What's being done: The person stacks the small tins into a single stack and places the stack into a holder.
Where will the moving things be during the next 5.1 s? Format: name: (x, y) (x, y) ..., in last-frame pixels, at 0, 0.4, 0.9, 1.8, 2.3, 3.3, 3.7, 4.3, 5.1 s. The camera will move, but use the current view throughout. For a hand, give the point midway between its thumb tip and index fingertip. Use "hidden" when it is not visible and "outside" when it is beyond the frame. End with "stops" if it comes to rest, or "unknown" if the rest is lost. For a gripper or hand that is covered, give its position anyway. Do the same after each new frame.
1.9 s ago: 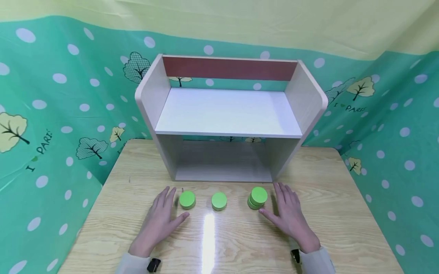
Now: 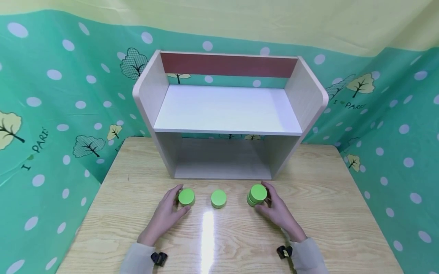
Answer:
small round green tin: (187, 197) (186, 197) (187, 197) (192, 195) (195, 191) (209, 186) (212, 186) (221, 183) (235, 179)
left hand: (182, 197) (182, 197) (182, 197) (187, 193) (192, 190) (206, 185) (209, 185) (218, 182) (233, 177)

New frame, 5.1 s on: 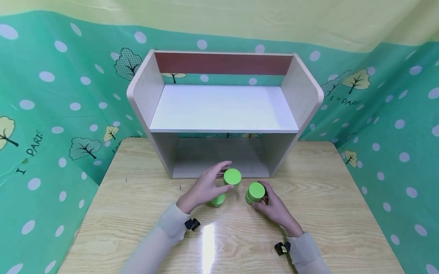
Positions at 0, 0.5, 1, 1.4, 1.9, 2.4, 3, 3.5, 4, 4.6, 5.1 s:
small round green tin: (233, 178) (243, 177) (252, 179) (255, 182) (259, 185) stops
left hand: (230, 176) (242, 175) (251, 177) (256, 180) (259, 181) (259, 183) (257, 184) (241, 180) (227, 182) (216, 187) (213, 190)

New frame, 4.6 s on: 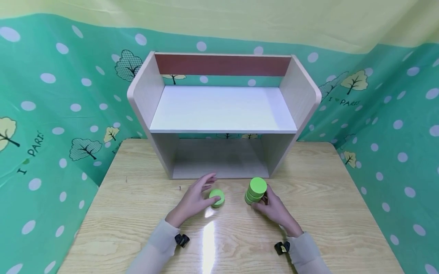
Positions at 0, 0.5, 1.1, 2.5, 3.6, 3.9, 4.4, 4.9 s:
small round green tin: (217, 198) (217, 198) (217, 198) (218, 198) (218, 197) (219, 197) (221, 194) (225, 191)
left hand: (216, 187) (213, 191) (213, 194) (214, 199) (214, 199) (215, 198) (216, 195) (219, 190)

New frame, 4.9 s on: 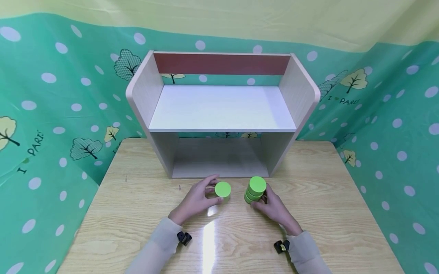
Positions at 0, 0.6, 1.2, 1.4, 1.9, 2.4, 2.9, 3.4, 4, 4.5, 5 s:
small round green tin: (223, 190) (227, 184) (231, 181) (233, 179) (239, 177) (244, 175) (252, 174) (257, 177) (260, 179) stops
left hand: (219, 189) (223, 183) (228, 178) (229, 177) (235, 175) (241, 173) (249, 172) (255, 175) stops

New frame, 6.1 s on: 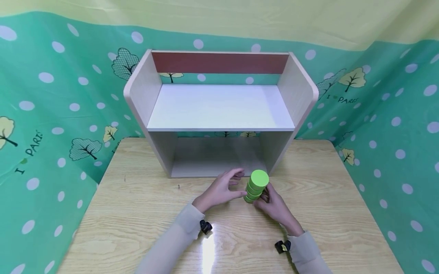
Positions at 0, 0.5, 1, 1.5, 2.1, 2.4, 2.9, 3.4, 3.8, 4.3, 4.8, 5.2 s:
small round green tin: (256, 189) (256, 189) (256, 189) (256, 189) (256, 188) (256, 187) (256, 187) (256, 187) (255, 187) (251, 186) (246, 184) (240, 184)
small round green tin: (259, 180) (259, 180) (259, 180) (259, 180) (259, 179) (259, 179) (259, 179) (259, 179) (258, 179) (254, 178) (248, 176) (241, 176)
stacked pair of green tins: (252, 196) (252, 196) (252, 196) (252, 196) (252, 196) (252, 196) (252, 196) (252, 196) (251, 195) (248, 194) (243, 194) (238, 193)
left hand: (244, 183) (242, 185) (244, 188) (246, 189) (246, 189) (246, 189) (247, 190) (248, 190) (247, 190) (243, 189) (238, 189) (231, 189)
right hand: (254, 193) (255, 192) (255, 192) (255, 192) (255, 193) (256, 193) (255, 193) (255, 193) (254, 192) (250, 191) (246, 189) (240, 189)

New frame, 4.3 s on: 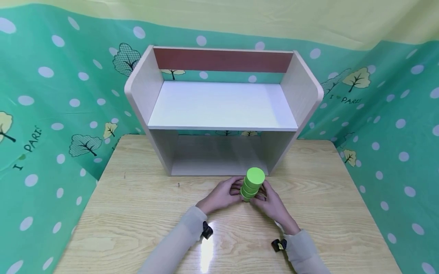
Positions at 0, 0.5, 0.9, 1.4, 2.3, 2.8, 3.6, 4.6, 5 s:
small round green tin: (252, 186) (247, 184) (241, 184) (233, 183) (225, 182) (226, 179) (228, 174) (228, 167) (229, 164)
small round green tin: (255, 177) (249, 176) (242, 175) (234, 175) (227, 172) (227, 170) (229, 164) (230, 155) (230, 151)
stacked pair of green tins: (249, 194) (243, 193) (238, 193) (231, 193) (224, 191) (225, 190) (226, 186) (227, 179) (227, 177)
left hand: (244, 189) (239, 189) (232, 188) (225, 188) (217, 187) (216, 185) (218, 181) (217, 175) (218, 172)
right hand: (251, 191) (246, 189) (241, 189) (233, 188) (227, 186) (226, 185) (228, 181) (230, 175) (230, 172)

